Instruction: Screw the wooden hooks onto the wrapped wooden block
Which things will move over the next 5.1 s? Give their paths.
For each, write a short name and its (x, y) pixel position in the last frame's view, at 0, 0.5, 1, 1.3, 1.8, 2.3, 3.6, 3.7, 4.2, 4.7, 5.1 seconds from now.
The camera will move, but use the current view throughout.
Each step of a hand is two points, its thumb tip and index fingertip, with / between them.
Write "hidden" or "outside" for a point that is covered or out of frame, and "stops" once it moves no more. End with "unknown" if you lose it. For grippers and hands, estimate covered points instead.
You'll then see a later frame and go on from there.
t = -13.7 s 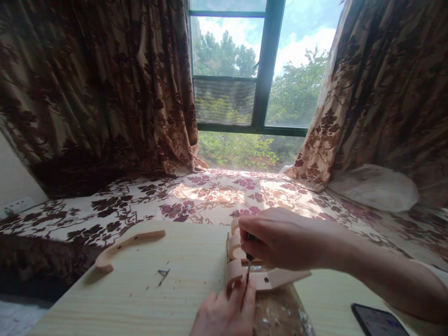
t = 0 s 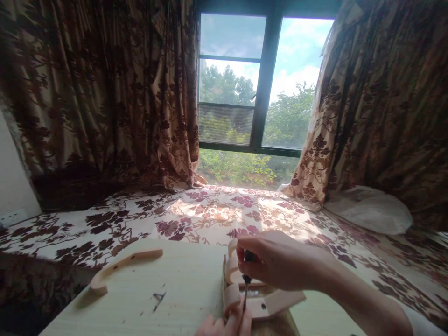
right hand: (246, 266)/(248, 266) (249, 262)/(248, 267) (256, 266)/(255, 272) (256, 268)/(251, 269) (251, 259)/(251, 264) (249, 259)/(253, 264) (245, 259)/(248, 264) (244, 258)/(247, 262) (243, 258)/(251, 262) (247, 267)/(250, 268) (247, 266)/(251, 266)

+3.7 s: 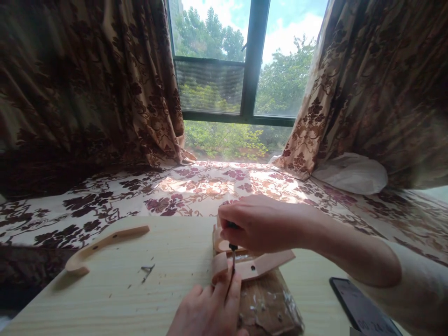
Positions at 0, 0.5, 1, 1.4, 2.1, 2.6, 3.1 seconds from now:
left hand: (234, 330)/(239, 273) (230, 328)/(237, 272) (230, 327)/(238, 274) (227, 312)/(239, 273) (228, 331)/(239, 274) (225, 330)/(239, 276) (226, 327)/(239, 272)
right hand: (229, 232)/(232, 234) (228, 231)/(237, 234) (231, 241)/(236, 241) (232, 239)/(237, 238) (233, 234)/(236, 241) (236, 233)/(243, 237) (237, 236)/(241, 239)

